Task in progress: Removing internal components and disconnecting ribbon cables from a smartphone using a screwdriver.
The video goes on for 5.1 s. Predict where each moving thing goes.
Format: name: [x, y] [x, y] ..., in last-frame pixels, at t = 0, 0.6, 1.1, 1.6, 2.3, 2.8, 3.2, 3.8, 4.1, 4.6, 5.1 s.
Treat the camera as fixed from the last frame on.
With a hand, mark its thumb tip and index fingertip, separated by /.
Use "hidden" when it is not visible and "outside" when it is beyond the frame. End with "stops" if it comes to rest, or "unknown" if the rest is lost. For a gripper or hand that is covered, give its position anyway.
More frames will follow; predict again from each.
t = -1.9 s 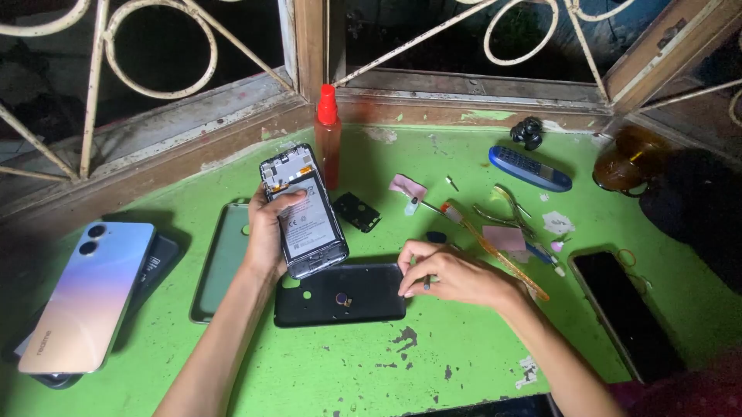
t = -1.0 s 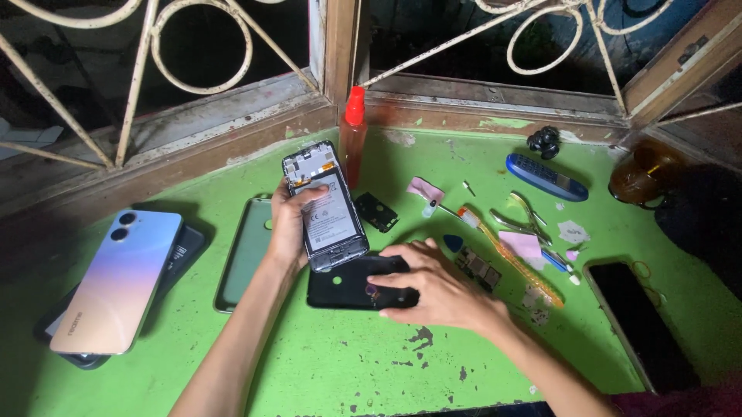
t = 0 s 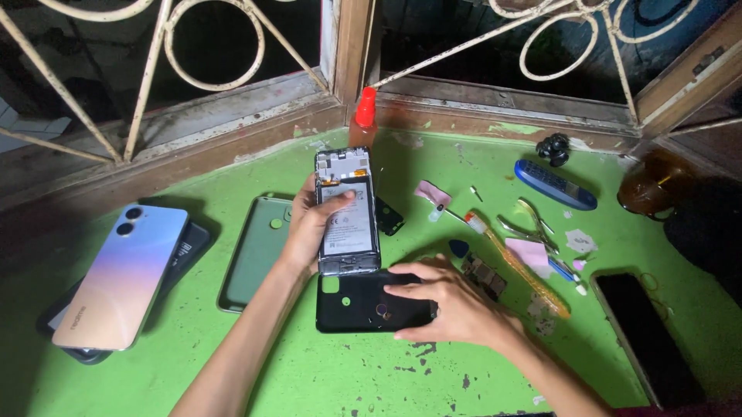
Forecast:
opened smartphone with exposed battery: [347, 211] [431, 270] [422, 274] [414, 262] [383, 245] [381, 242] stops
small black screwdriver: hidden [501, 244] [497, 214] [472, 247] [433, 296] [418, 311] [413, 313] [449, 284] [424, 304] [414, 311] [412, 312]
left hand: [351, 199]/[345, 180] [427, 262]/[410, 235] [436, 285]/[415, 236] [428, 270]/[415, 220] [398, 255]/[380, 207] [395, 251]/[377, 210] stops
right hand: [402, 339]/[388, 292] [452, 270]/[468, 288] [500, 218]/[475, 201] [474, 236]/[473, 226] [426, 308]/[438, 292] [411, 327]/[423, 309] [406, 328]/[418, 312] [455, 290]/[470, 280] [422, 319]/[436, 303] [409, 324]/[418, 306] [406, 324]/[414, 312]

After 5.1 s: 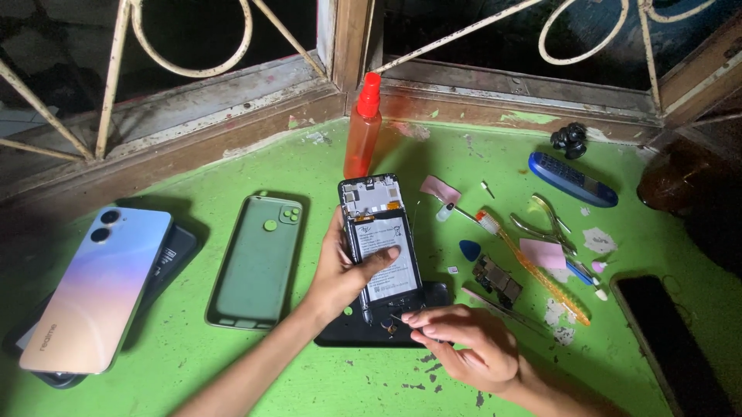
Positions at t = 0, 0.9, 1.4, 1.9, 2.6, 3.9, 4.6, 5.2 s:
small black screwdriver: [422, 328] [419, 325] [423, 318] [424, 316] [422, 311] [425, 303] [429, 289] [430, 298]
left hand: [399, 253]/[376, 210] [398, 252]/[373, 209] [402, 255]/[377, 210] [396, 248]/[369, 205] [396, 244]/[365, 201] [396, 247]/[363, 205] [401, 293]/[368, 221] [406, 301]/[375, 228]
right hand: [415, 341]/[425, 330] [421, 328]/[426, 324] [406, 337]/[429, 312] [423, 325]/[426, 309] [424, 314]/[422, 310] [408, 326]/[433, 297] [432, 297]/[446, 279] [435, 295]/[443, 281]

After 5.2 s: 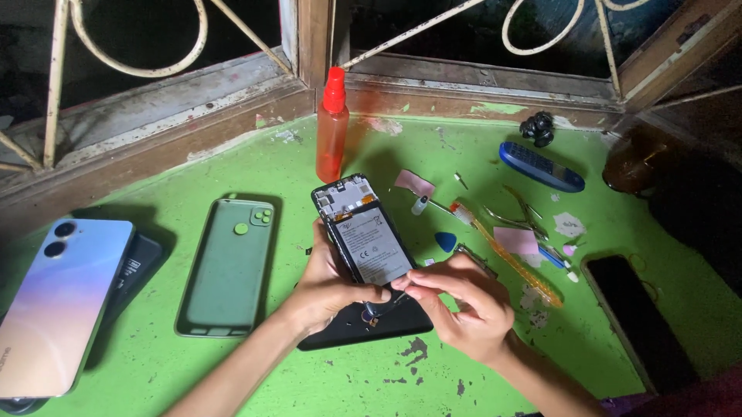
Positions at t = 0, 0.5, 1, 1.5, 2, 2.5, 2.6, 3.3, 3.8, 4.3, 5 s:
right hand: [408, 290]/[415, 275] [400, 298]/[416, 279] [394, 318]/[414, 284] [401, 306]/[410, 281] [420, 290]/[415, 276] [424, 286]/[421, 259] [408, 297]/[411, 271] [404, 302]/[408, 275] [416, 288]/[413, 266] [415, 286]/[415, 259] [401, 293]/[412, 268]

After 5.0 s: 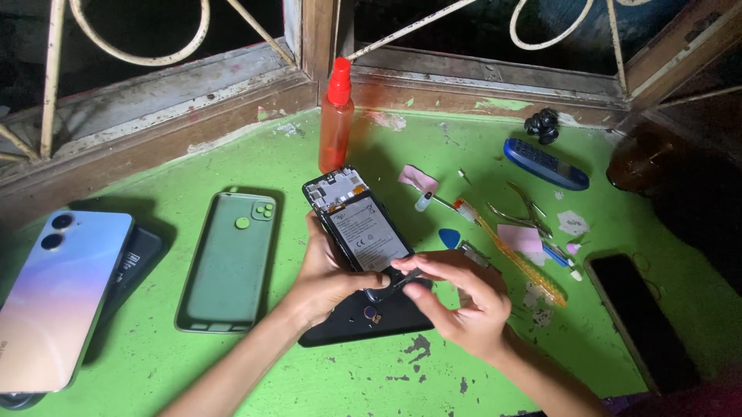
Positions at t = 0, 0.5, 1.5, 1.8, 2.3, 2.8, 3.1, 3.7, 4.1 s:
small black screwdriver: [405, 280] [410, 275] [431, 263] [425, 270] [415, 277] [413, 283] [416, 275] [415, 279] [416, 269]
left hand: [383, 280]/[339, 220] [384, 280]/[339, 221] [382, 286]/[312, 202] [383, 285]/[328, 199] [383, 288]/[328, 197] [385, 289]/[337, 202] stops
right hand: [406, 291]/[418, 265] [422, 282]/[423, 255] [432, 266]/[445, 252] [420, 274]/[430, 261] [411, 283]/[421, 271] [407, 291]/[416, 279] [416, 280]/[421, 265] [406, 294]/[417, 263] [427, 279]/[427, 250]

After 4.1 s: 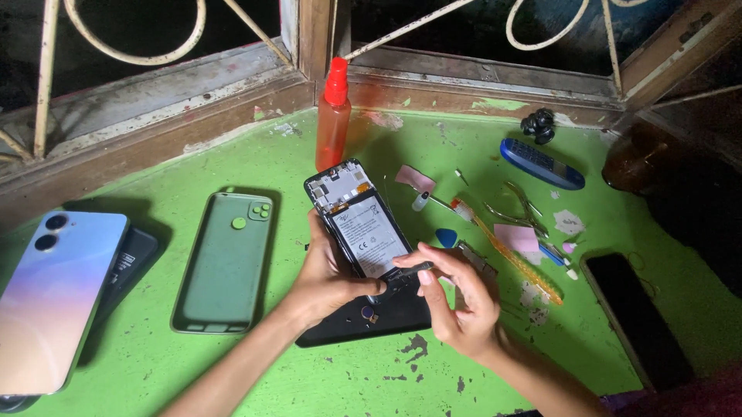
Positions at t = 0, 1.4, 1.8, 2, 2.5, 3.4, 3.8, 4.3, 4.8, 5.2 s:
small black screwdriver: [413, 269] [406, 283] [412, 272] [408, 281] [403, 276] [405, 271] [441, 255] [432, 263] [430, 261] [426, 261]
left hand: [377, 288]/[331, 200] [376, 292]/[319, 194] [378, 288]/[323, 197] [377, 289]/[327, 199] [375, 291]/[328, 196] [377, 292]/[323, 196] [374, 288]/[310, 201] [379, 287]/[319, 198] [375, 285]/[314, 196] [377, 285]/[333, 201]
right hand: [424, 279]/[424, 249] [396, 296]/[408, 273] [421, 276]/[422, 258] [395, 291]/[411, 265] [410, 287]/[411, 269] [406, 277]/[417, 267] [443, 260]/[462, 236] [423, 269]/[432, 251] [425, 269]/[434, 248] [420, 269]/[428, 250]

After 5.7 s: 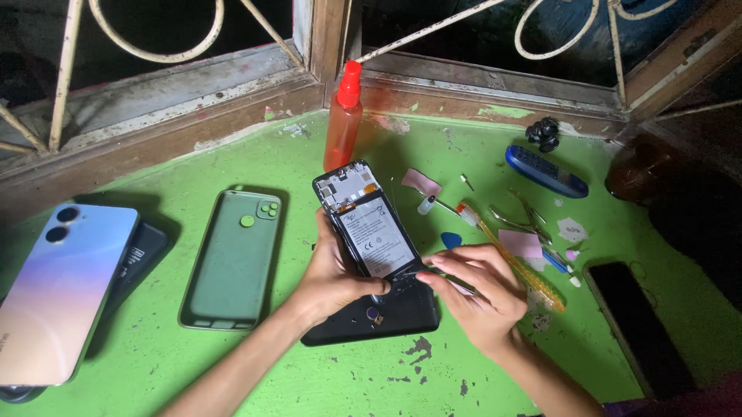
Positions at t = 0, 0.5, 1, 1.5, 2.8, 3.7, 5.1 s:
small black screwdriver: [441, 276] [420, 274] [417, 271] [415, 268] [420, 269] [434, 263] [421, 267]
left hand: [382, 289]/[330, 196] [383, 292]/[334, 199] [383, 288]/[347, 209] [382, 287]/[334, 199] [382, 281]/[337, 207] [381, 281]/[326, 201] [381, 278]/[338, 207]
right hand: [420, 275]/[437, 258] [408, 282]/[428, 259] [411, 280]/[422, 252] [421, 280]/[424, 254] [417, 275]/[434, 263] [440, 271]/[457, 252] [413, 281]/[436, 257]

